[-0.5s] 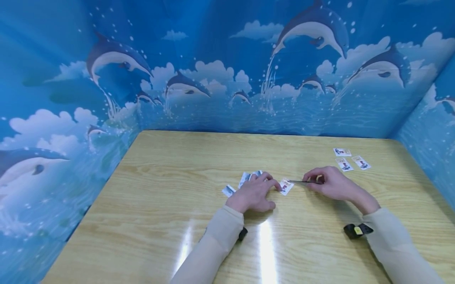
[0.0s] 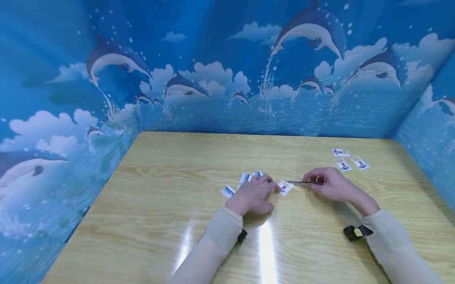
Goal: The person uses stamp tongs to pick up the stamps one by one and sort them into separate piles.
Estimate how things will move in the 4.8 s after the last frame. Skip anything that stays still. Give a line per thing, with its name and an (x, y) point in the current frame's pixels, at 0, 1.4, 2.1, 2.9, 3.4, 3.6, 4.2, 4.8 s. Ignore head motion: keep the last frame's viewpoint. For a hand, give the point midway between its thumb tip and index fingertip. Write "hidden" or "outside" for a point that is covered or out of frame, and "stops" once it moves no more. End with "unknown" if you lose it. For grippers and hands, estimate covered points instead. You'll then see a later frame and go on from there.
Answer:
metal stamp tongs: (303, 182) (322, 186) (329, 184) (341, 183) (355, 181) (363, 181) (382, 183) (383, 185)
white stamp with red and blue figure: (285, 187) (296, 185) (303, 182) (313, 177) (327, 173) (335, 173) (355, 175) (359, 178)
blue and white landscape stamp: (257, 174) (257, 174) (264, 181) stops
left hand: (276, 198) (255, 207) (257, 210) (253, 211) stops
right hand: (306, 185) (322, 188) (329, 187) (341, 184) (357, 183) (365, 184) (385, 185) (389, 188)

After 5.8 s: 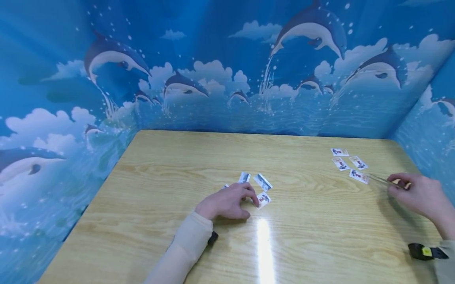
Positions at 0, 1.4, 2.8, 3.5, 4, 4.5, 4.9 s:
metal stamp tongs: (384, 181) (330, 191) (310, 193) (297, 194) (288, 193) (285, 194) (285, 194)
right hand: (390, 185) (333, 194) (312, 196) (300, 197) (290, 197) (287, 197) (286, 198)

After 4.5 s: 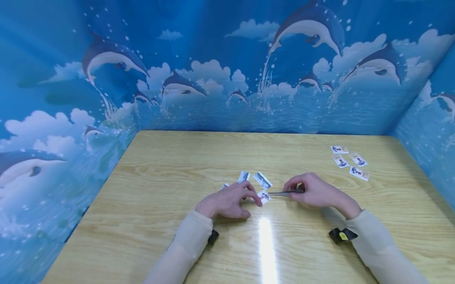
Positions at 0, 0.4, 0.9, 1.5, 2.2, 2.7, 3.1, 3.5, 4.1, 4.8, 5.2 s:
metal stamp tongs: (284, 192) (284, 193) (283, 193) (290, 193) (306, 191) (326, 184) (347, 180) (351, 180) (346, 162) (341, 158) (342, 157)
white stamp with red and blue figure: (264, 197) (264, 197) (263, 197) (268, 197) (281, 190) (301, 180) (319, 175) (325, 177) (326, 160) (324, 156) (322, 156)
left hand: (254, 211) (254, 212) (254, 211) (253, 203) (258, 195) (259, 196) stops
right hand: (287, 196) (285, 196) (285, 196) (292, 196) (309, 194) (331, 187) (349, 182) (353, 180) (349, 164) (343, 158) (343, 158)

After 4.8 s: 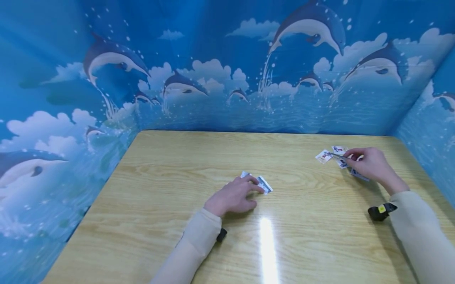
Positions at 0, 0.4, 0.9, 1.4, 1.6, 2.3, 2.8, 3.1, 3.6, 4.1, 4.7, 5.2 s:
metal stamp tongs: (342, 158) (343, 157) (325, 166) (304, 180) (297, 182) (288, 181) (283, 181) (281, 180) (280, 180) (285, 181) (283, 179) (278, 171)
blue and white landscape stamp: (264, 185) (264, 185) (264, 185) (264, 185) (264, 185) (264, 185) (264, 185) (264, 185) (265, 185) (267, 185) (266, 183) (261, 174)
left hand: (259, 198) (259, 199) (259, 199) (259, 200) (259, 199) (259, 199) (259, 199) (259, 199) (258, 195) (238, 190) (226, 199) (225, 200)
right hand: (344, 159) (345, 158) (328, 168) (308, 182) (300, 184) (290, 184) (284, 184) (282, 183) (282, 184) (286, 184) (285, 181) (280, 173)

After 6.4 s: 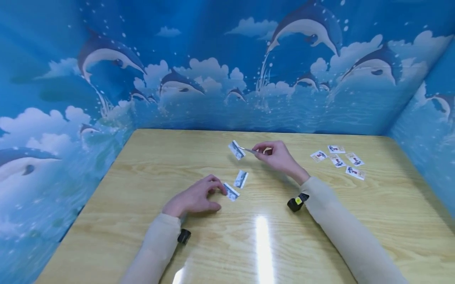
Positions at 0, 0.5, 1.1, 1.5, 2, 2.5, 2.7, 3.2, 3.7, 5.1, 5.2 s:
metal stamp tongs: (252, 151) (245, 149) (238, 152) (235, 154) (236, 153) (245, 156) (249, 162) (259, 184) (256, 190) stops
blue and white landscape stamp: (237, 150) (230, 148) (225, 151) (223, 154) stops
right hand: (254, 153) (244, 149) (238, 152) (236, 154) (236, 155) (245, 158) (251, 165) (261, 186) (258, 194) (254, 191) (255, 191)

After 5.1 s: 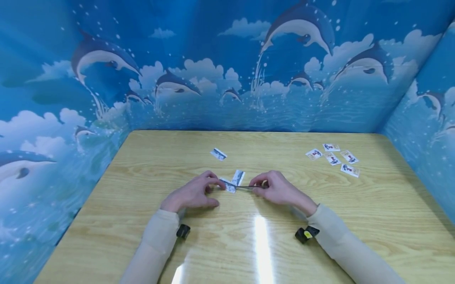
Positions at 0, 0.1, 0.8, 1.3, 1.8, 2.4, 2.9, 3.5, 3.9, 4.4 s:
metal stamp tongs: (250, 187) (250, 187) (256, 179) (258, 166) (255, 160) (251, 157) (251, 150) (251, 149) stops
blue and white landscape stamp: (228, 185) (228, 185) (233, 175) (236, 159) (234, 153) (233, 156) (234, 147) stops
left hand: (222, 197) (222, 197) (229, 192) (234, 190) stops
right hand: (251, 190) (251, 190) (257, 181) (259, 168) (255, 162) (253, 158) (252, 151) (250, 149) stops

